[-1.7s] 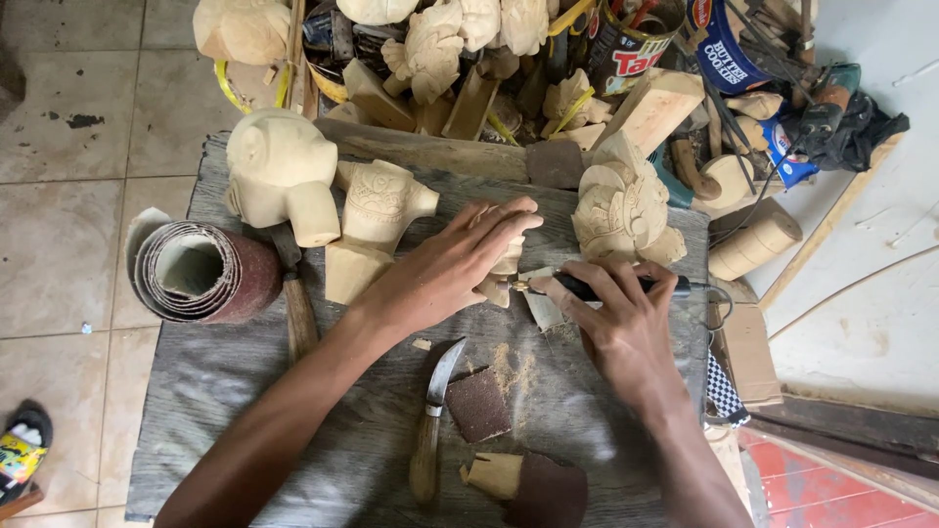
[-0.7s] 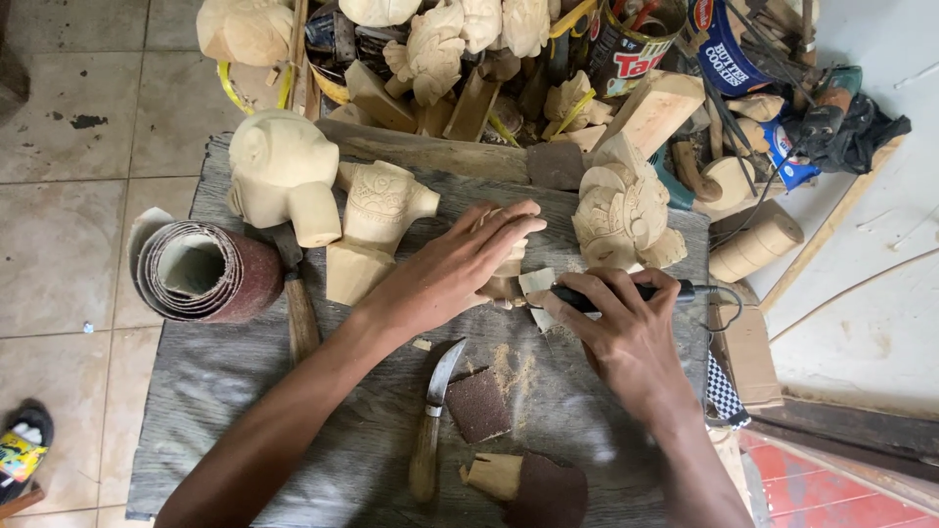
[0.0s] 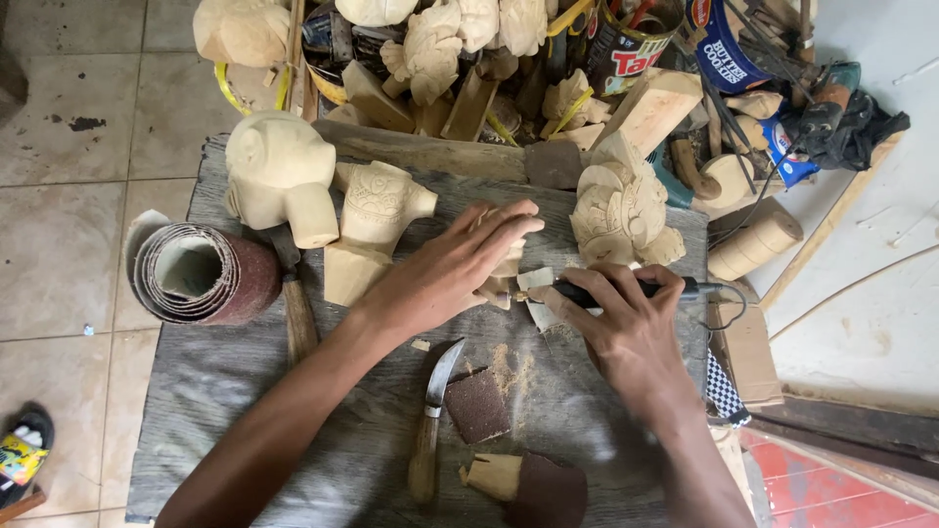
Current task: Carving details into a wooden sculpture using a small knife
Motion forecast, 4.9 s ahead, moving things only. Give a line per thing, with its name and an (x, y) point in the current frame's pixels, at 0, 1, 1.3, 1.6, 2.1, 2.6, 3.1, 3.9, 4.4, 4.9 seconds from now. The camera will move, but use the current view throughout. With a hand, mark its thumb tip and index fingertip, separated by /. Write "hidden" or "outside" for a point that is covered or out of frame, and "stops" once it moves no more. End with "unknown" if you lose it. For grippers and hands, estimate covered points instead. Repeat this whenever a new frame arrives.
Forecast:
small carved wooden figure: (503, 265) (504, 264) (509, 267) (508, 267) (493, 257) (492, 245) stops
black corded rotary carving tool: (602, 293) (601, 293) (602, 295) (602, 292) (605, 303) (570, 312) stops
left hand: (495, 282)/(532, 220) (488, 290)/(533, 218) (482, 287)/(544, 227) (484, 291)/(535, 228) (482, 295)/(520, 204) (480, 292)/(504, 216) (481, 309)/(511, 210) (459, 317)/(513, 204) stops
right hand: (589, 314)/(552, 305) (591, 315)/(549, 300) (585, 307)/(544, 298) (585, 308)/(551, 297) (588, 307)/(584, 279) (545, 311)/(536, 288) (536, 305)/(526, 284) (535, 316)/(514, 291) (536, 311)/(520, 287) (531, 319)/(515, 291)

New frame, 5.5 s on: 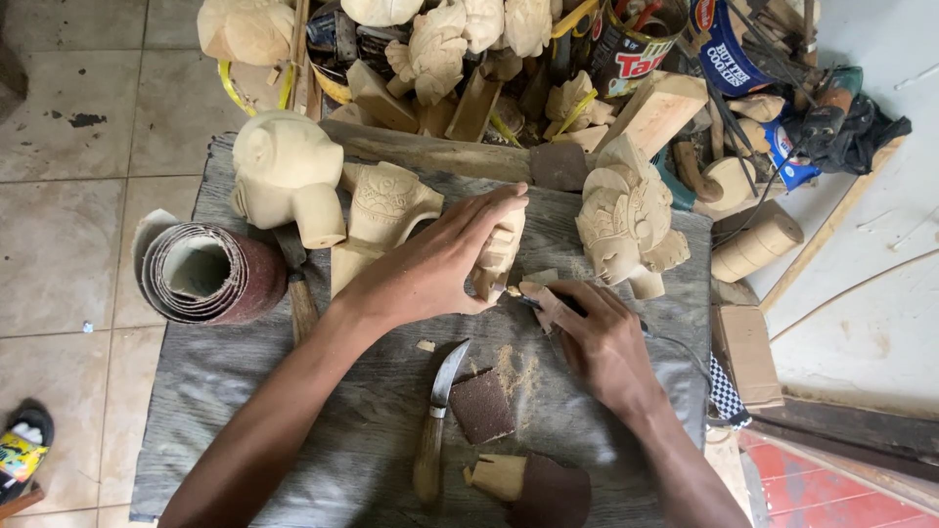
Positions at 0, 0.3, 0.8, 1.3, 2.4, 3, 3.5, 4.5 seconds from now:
left hand: (480, 316)/(522, 197) (482, 310)/(529, 201) (485, 297)/(535, 205) (480, 312)/(532, 202) (467, 301)/(507, 195) (469, 303)/(496, 204) (475, 310)/(499, 203) (500, 308)/(486, 199)
right hand: (546, 314)/(531, 294) (548, 316)/(526, 284) (555, 312)/(538, 301) (548, 325)/(533, 307) (534, 318)/(519, 282) (532, 323)/(519, 297) (550, 325)/(542, 319) (554, 286)/(552, 265)

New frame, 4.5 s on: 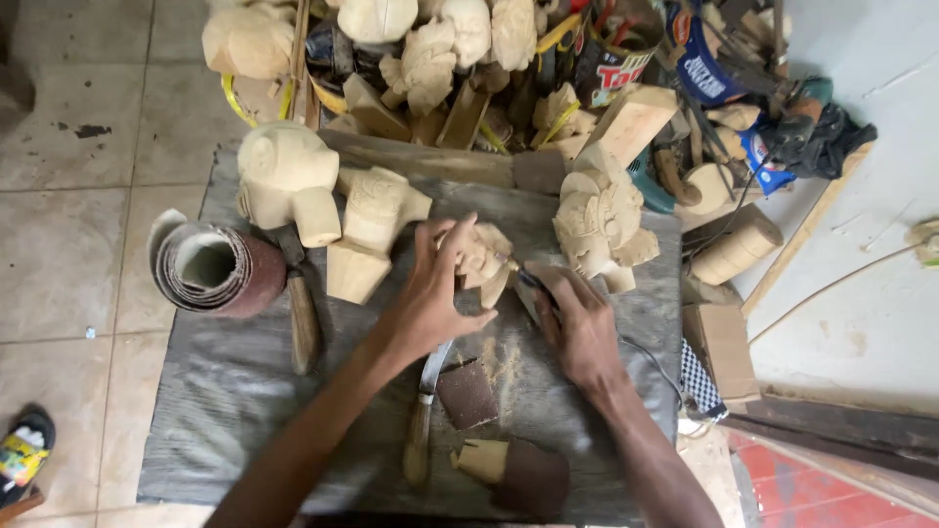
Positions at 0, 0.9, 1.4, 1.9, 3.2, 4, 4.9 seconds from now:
small carved wooden figure: (483, 260) (477, 298) (476, 304) (478, 302) (474, 306) (480, 308) (481, 314)
black corded rotary carving tool: (559, 304) (561, 310) stops
left hand: (489, 315)/(469, 215) (486, 354)/(465, 254) (494, 357)/(473, 256) (497, 351)/(489, 273) (498, 353)/(479, 285) (505, 358)/(487, 290) (503, 364)/(487, 296)
right hand: (536, 292)/(533, 273) (531, 306)/(524, 290) (523, 318)/(511, 300) (532, 316)/(517, 299) (534, 319)/(520, 298) (535, 318)/(524, 300) (531, 309)/(523, 291)

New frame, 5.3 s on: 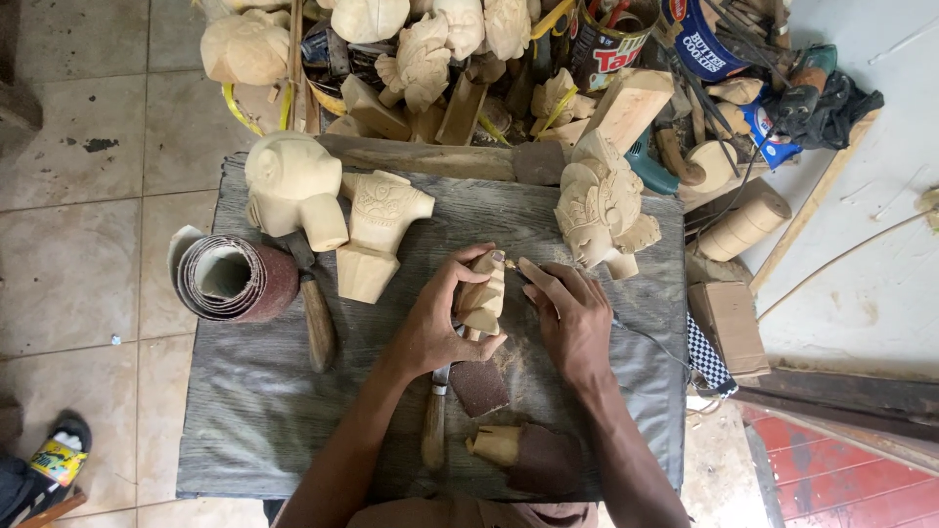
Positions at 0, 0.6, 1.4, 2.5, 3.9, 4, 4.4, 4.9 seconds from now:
small carved wooden figure: (481, 293) (477, 290) (472, 284) (478, 272) (472, 288) (471, 287) (465, 284) (474, 290)
left hand: (501, 339)/(487, 279) (496, 334)/(480, 276) (489, 322)/(473, 272) (484, 292)/(461, 241) (479, 301)/(463, 257) (476, 299)/(459, 254) (469, 295)/(455, 253) (479, 305)/(466, 261)
right hand: (529, 283)/(523, 264) (532, 288)/(525, 269) (523, 287)/(524, 287) (529, 294)/(520, 277) (521, 300)/(515, 284) (524, 298)/(519, 283) (529, 292)/(527, 280) (524, 298)/(518, 284)

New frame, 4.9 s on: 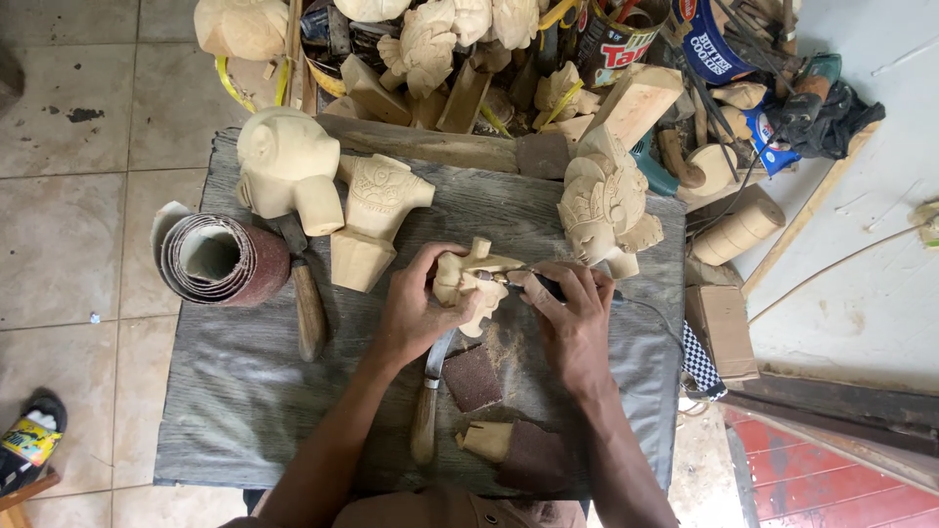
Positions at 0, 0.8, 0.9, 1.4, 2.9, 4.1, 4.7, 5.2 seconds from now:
small carved wooden figure: (472, 283) (462, 276) (468, 279) (470, 281) (466, 269) (470, 260) stops

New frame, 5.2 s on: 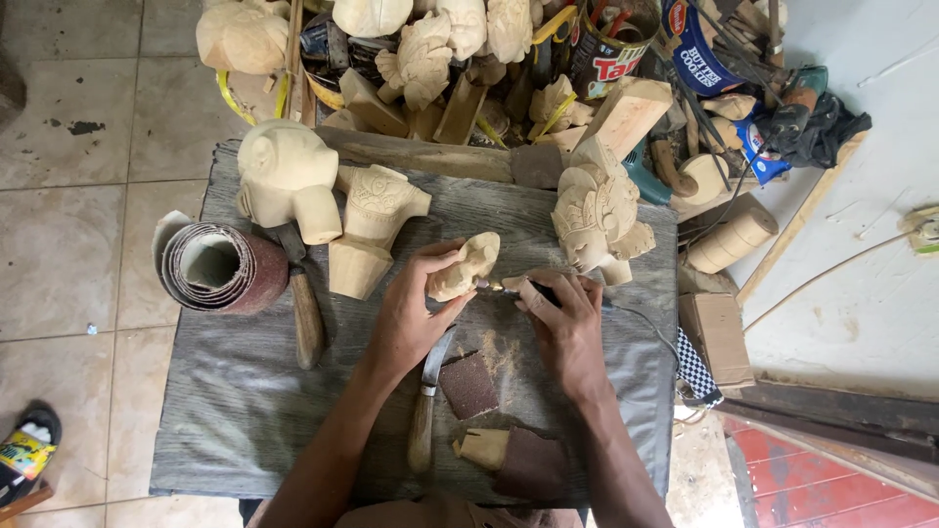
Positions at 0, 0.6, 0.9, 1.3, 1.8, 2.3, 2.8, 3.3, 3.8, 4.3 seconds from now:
right hand: (517, 300)/(516, 287) (525, 294)/(515, 276) (523, 294)/(516, 278) (531, 290)/(528, 277) (526, 296)/(520, 279) (522, 299)/(513, 287) (534, 287)/(530, 272) (533, 287)/(530, 271) (527, 297)/(525, 280) (527, 297)/(521, 278)

